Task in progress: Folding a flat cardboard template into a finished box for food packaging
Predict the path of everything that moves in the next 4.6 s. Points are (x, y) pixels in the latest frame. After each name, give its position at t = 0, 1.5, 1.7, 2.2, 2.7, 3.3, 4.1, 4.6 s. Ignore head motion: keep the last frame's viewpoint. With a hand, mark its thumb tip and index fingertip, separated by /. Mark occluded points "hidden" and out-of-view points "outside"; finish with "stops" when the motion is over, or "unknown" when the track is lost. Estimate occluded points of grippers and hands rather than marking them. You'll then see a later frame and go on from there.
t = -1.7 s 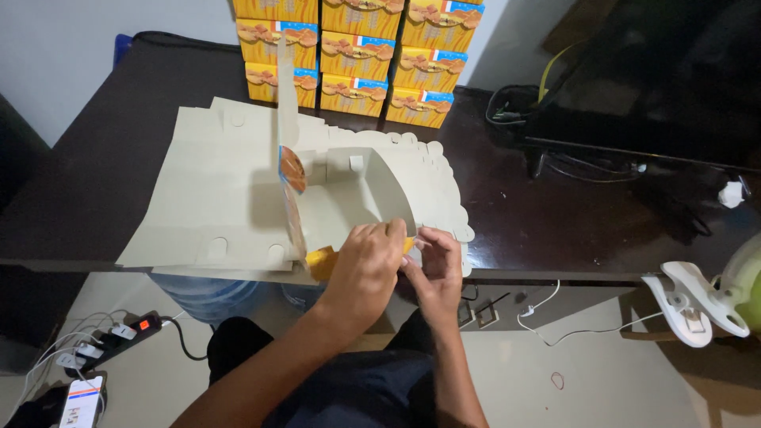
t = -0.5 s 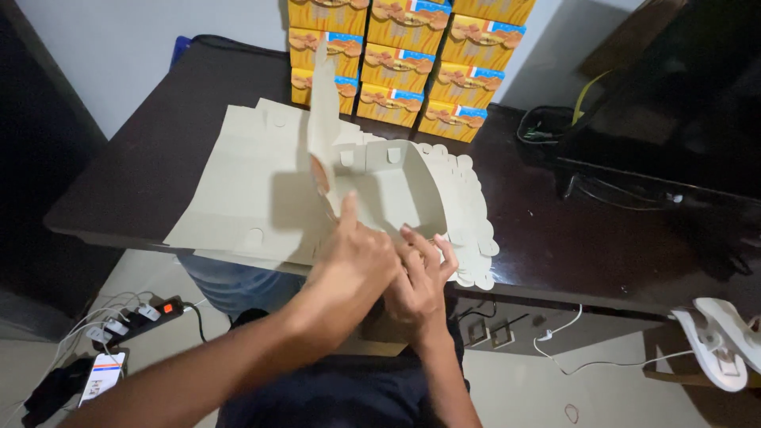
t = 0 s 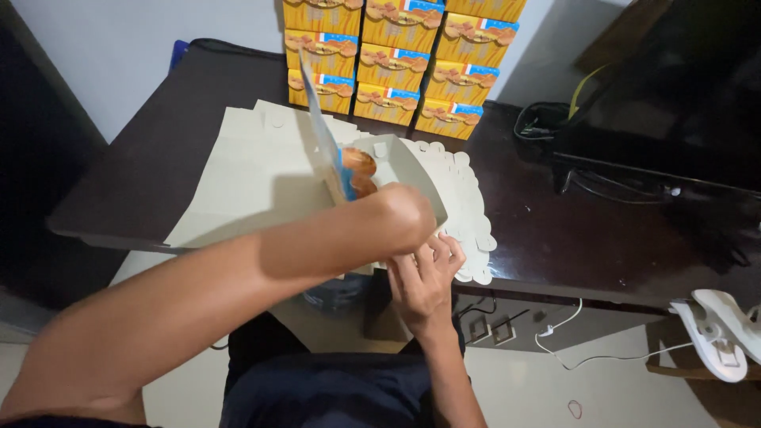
blue and yellow cardboard food box: (378, 176) (375, 180) (380, 185) (378, 179) (385, 185) (391, 186) (400, 189) (374, 176)
left hand: (417, 224)/(408, 236) (395, 213)/(406, 226) (395, 221)/(400, 202) (395, 230)/(388, 238) (395, 236)/(385, 243) (399, 247)/(397, 249) (360, 246)/(359, 222) (354, 240)/(336, 195)
right hand: (392, 250)/(396, 258) (406, 260)/(432, 260) (397, 261)/(427, 255) (414, 242)/(445, 211) (411, 251)/(429, 222) (415, 253)/(434, 234) (388, 266)/(409, 248) (414, 246)/(426, 221)

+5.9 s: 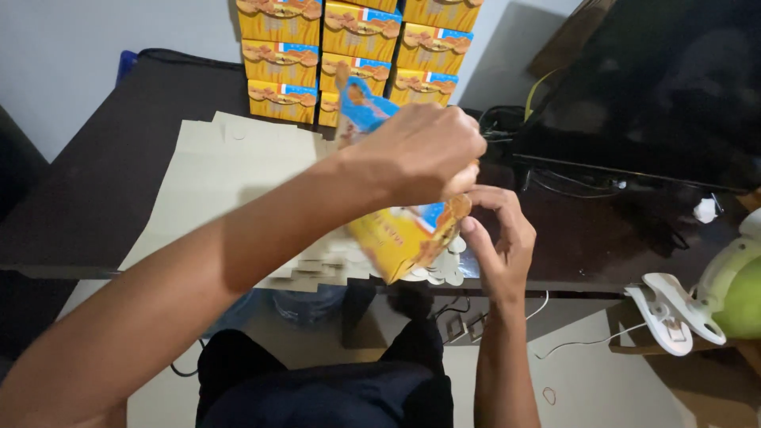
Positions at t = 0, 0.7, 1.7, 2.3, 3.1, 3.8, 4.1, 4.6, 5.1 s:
blue and yellow cardboard food box: (386, 212) (351, 167) (353, 214) (339, 179) (340, 179) (342, 174) (342, 178) (348, 180) (333, 173)
left hand: (474, 174)/(450, 167) (466, 183)/(450, 180) (410, 217)/(413, 228) (424, 229)/(426, 228) (431, 228)/(427, 234) (436, 217)/(445, 235) (436, 211)/(450, 232) (435, 211)/(443, 224) (432, 218)/(422, 210)
right hand: (461, 221)/(463, 204) (454, 211)/(460, 215) (422, 231)/(429, 234) (430, 239)/(434, 234) (432, 240)/(436, 236) (447, 231)/(467, 239) (450, 231)/(459, 235) (432, 242)/(454, 228) (403, 229)/(452, 194)

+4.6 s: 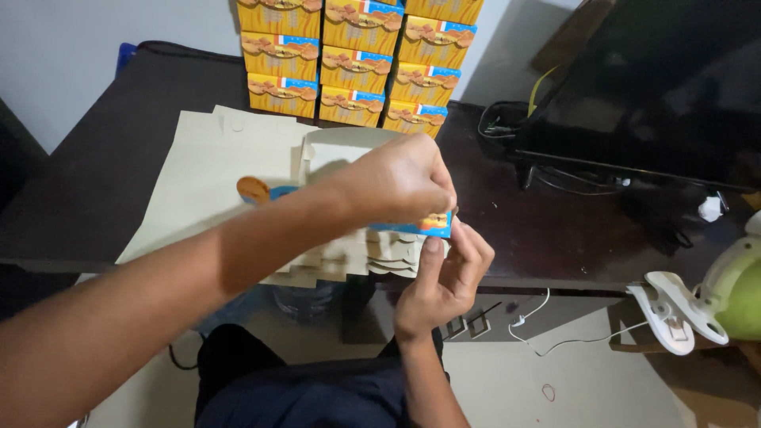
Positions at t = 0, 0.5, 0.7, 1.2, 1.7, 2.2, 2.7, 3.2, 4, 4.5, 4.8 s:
blue and yellow cardboard food box: (351, 176) (335, 168) (344, 168) (339, 181) (382, 199) (385, 210) (368, 201) (362, 203) (351, 197) (362, 196) (366, 196)
left hand: (438, 207)/(446, 221) (435, 214)/(425, 207) (442, 220)/(426, 201) (450, 209)/(438, 205) (450, 165)/(364, 156) (363, 227)/(375, 207) (433, 219)/(430, 229) (417, 226)/(421, 218) (405, 209)/(401, 218) (401, 197)/(409, 196) (411, 199)/(415, 200)
right hand: (434, 238)/(457, 224) (406, 226)/(455, 191) (406, 228)/(467, 195) (395, 236)/(462, 199) (441, 233)/(455, 221) (448, 199)/(484, 171) (435, 251)/(459, 221) (440, 224)/(446, 187) (395, 236)/(420, 205) (395, 229)/(432, 214) (404, 228)/(436, 215)

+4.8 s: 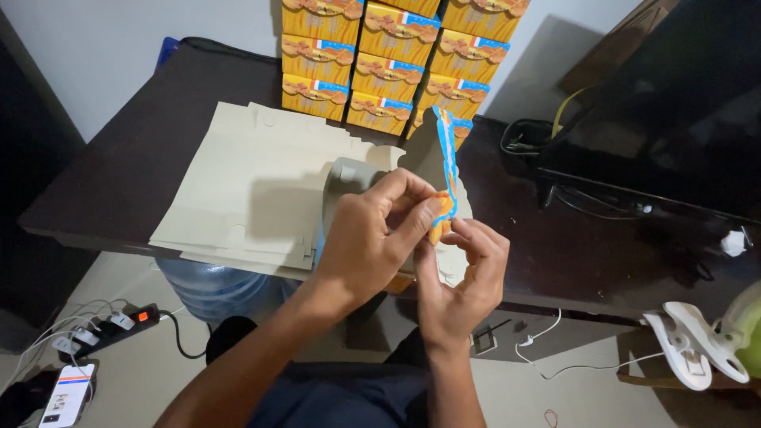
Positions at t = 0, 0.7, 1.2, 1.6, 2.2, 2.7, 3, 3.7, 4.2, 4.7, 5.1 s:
blue and yellow cardboard food box: (395, 196) (394, 196) (392, 197) (391, 198) (398, 199) (400, 201) (394, 201) (389, 197) (382, 203) stops
left hand: (441, 202)/(443, 204) (441, 194)/(442, 199) (442, 199)/(434, 201) (441, 202)/(436, 199) (443, 205)/(440, 201) (444, 204)/(446, 199) (443, 219)/(442, 216) (445, 231)/(441, 227) (449, 232)/(450, 227) (451, 241)/(457, 234) (456, 243)/(459, 235)
right hand: (428, 231)/(462, 221) (435, 237)/(466, 226) (442, 243)/(472, 225) (441, 246)/(462, 223) (444, 248)/(463, 229) (485, 244)/(495, 233) (449, 245)/(471, 237) (472, 237)/(470, 249) (458, 231)/(463, 233) (458, 233)/(465, 233) (464, 237)/(466, 236)

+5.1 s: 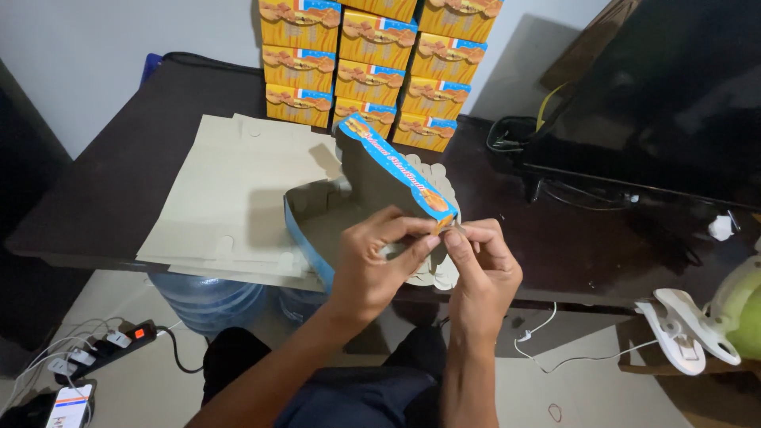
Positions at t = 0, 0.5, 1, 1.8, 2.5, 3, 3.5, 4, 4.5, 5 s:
blue and yellow cardboard food box: (366, 204) (361, 209) (358, 209) (371, 206) (386, 205) (385, 207) (386, 206) (373, 207) (338, 208) (361, 209)
left hand: (438, 240)/(440, 231) (432, 238)/(427, 233) (435, 238)/(434, 233) (427, 227)/(427, 222) (421, 226)/(427, 219) (445, 233)/(451, 226) (454, 256)/(443, 236) (423, 230)/(380, 233) (431, 228)/(417, 241) (442, 236)/(446, 247)
right hand: (447, 233)/(449, 232) (442, 231)/(446, 235) (441, 231)/(446, 233) (428, 246)/(472, 219) (416, 250)/(459, 212) (431, 250)/(457, 217) (438, 245)/(461, 220) (391, 282)/(436, 230) (386, 269)/(436, 237) (370, 271)/(447, 241)

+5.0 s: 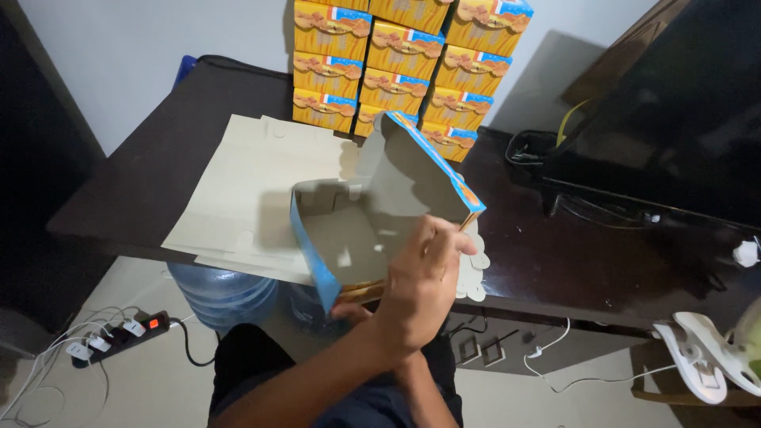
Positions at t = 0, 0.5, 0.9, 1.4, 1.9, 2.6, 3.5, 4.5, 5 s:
blue and yellow cardboard food box: (380, 214) (398, 212) (401, 212) (408, 204) (409, 205) (410, 217) (407, 228) (406, 222) (407, 221)
left hand: (460, 244)/(465, 255) (361, 160)/(373, 169) (378, 196)/(366, 176) (358, 186)/(354, 179) (387, 163)/(370, 143) (356, 181)/(365, 154) (365, 254)/(368, 195) (389, 247)/(363, 199) (371, 237)/(366, 203)
right hand: (385, 276)/(463, 250) (380, 275)/(488, 243) (386, 283)/(458, 232) (393, 285)/(481, 233) (460, 228)/(504, 198) (467, 211)/(473, 200) (432, 252)/(482, 199) (433, 249)/(456, 215) (455, 243)/(468, 212)

